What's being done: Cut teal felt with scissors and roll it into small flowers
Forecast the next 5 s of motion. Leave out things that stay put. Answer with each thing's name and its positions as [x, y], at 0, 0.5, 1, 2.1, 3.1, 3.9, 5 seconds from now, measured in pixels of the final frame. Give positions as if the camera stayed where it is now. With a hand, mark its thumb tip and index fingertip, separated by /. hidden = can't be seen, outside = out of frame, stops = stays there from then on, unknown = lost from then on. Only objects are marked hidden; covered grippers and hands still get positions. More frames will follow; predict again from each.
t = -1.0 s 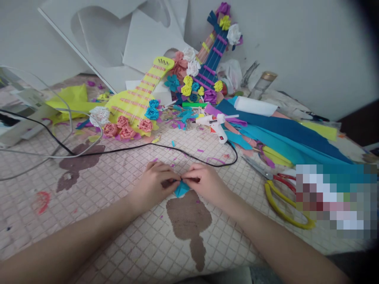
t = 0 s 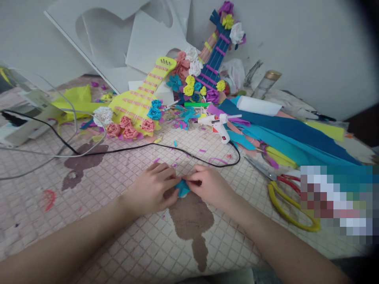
small teal felt piece: [182, 189] [182, 187] [181, 188] [184, 175] [183, 174] [182, 179] [181, 177]
left hand: [178, 190]/[182, 185] [176, 190]/[177, 189] [178, 183]/[178, 185] [179, 181]/[181, 161] [177, 179]/[179, 180] [177, 183]/[175, 186] [179, 185]/[178, 184]
right hand: [187, 181]/[185, 187] [189, 181]/[180, 177] [184, 179]/[183, 176] [186, 169]/[187, 171] [187, 170]/[188, 172] [192, 186]/[188, 182] [189, 182]/[188, 186]

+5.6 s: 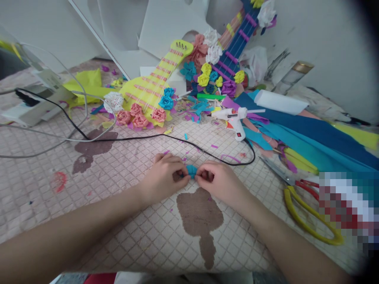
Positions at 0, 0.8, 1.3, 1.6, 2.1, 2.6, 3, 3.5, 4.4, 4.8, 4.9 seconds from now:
small teal felt piece: [191, 170] [191, 170] [191, 170] [192, 170] [192, 172] [187, 174] [192, 165] [192, 173] [191, 178] stops
left hand: [189, 177]/[186, 179] [187, 176]/[184, 180] [186, 176]/[182, 176] [186, 176]/[182, 177] [184, 177]/[179, 178] [183, 176]/[180, 175] [191, 172]/[188, 163] [188, 175]/[186, 180] [183, 171]/[185, 172] [181, 179]/[186, 181] [181, 179]/[186, 181]
right hand: [199, 176]/[199, 181] [197, 175]/[200, 181] [198, 176]/[201, 176] [196, 177]/[202, 176] [200, 177]/[202, 173] [188, 170]/[186, 169] [194, 159]/[195, 161] [193, 166]/[192, 167] [200, 171]/[198, 169] [203, 184]/[199, 179] [203, 183]/[198, 179]

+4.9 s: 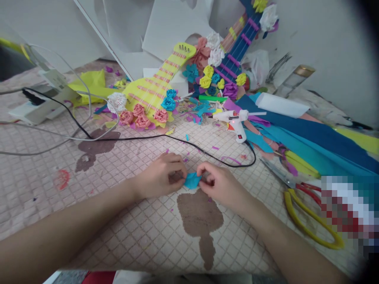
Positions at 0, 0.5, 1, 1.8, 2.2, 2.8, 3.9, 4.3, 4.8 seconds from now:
left hand: [182, 179]/[187, 181] [184, 182]/[187, 182] [188, 186]/[187, 184] [188, 183]/[187, 185] [188, 182]/[187, 184] [187, 181]/[185, 184] [185, 181]/[183, 175] [184, 181]/[190, 181] [187, 185]/[189, 180]
right hand: [203, 184]/[199, 180] [200, 185]/[198, 188] [199, 185]/[197, 188] [198, 183]/[197, 187] [198, 182]/[199, 188] [197, 181]/[199, 187] [198, 182]/[207, 183] [201, 183]/[200, 182] [195, 182]/[193, 183]

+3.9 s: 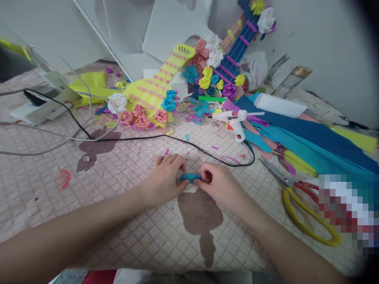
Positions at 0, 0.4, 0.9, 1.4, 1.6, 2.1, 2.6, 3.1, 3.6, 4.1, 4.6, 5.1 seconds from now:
small teal felt piece: [191, 177] [192, 179] [188, 179] [189, 175] [190, 175] [192, 173] [193, 172] [193, 171] [179, 148] [138, 151] stops
left hand: [185, 180]/[183, 174] [185, 180]/[190, 180] [187, 184]/[189, 180] [186, 177]/[190, 174] [185, 178]/[190, 174] [189, 174]/[191, 175] [191, 173]/[192, 175] [191, 172]/[192, 179] [172, 149]/[173, 155] [135, 152]/[133, 152] stops
right hand: [198, 181]/[207, 182] [201, 182]/[200, 181] [195, 181]/[193, 182] [196, 174]/[192, 175] [196, 177]/[194, 178] [196, 174]/[192, 175] [194, 173]/[191, 176] [196, 172]/[195, 180] [208, 160]/[206, 168] [215, 154]/[212, 162] stops

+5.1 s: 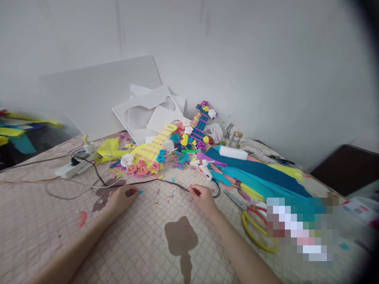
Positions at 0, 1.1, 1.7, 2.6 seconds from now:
green utility knife: [189, 152] [197, 150] [190, 129] [123, 198]
left hand: [138, 192]/[136, 193] [196, 150]/[195, 147] [190, 125]/[195, 131] [122, 205]/[124, 195]
right hand: [190, 189]/[189, 195] [189, 197]/[191, 202] [191, 196]/[190, 201] [192, 194]/[191, 197]

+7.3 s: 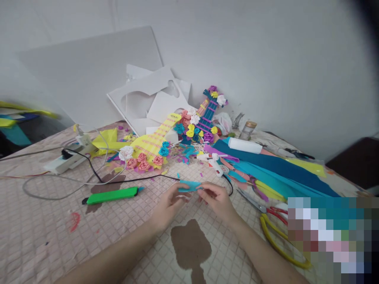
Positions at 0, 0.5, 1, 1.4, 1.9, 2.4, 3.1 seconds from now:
teal felt strip: [190, 186] [190, 187] [187, 193] [187, 194] stops
left hand: [187, 197]/[189, 189] [186, 191]/[182, 192] [190, 195]/[188, 190] [192, 196]/[190, 190] [193, 197]/[194, 195] stops

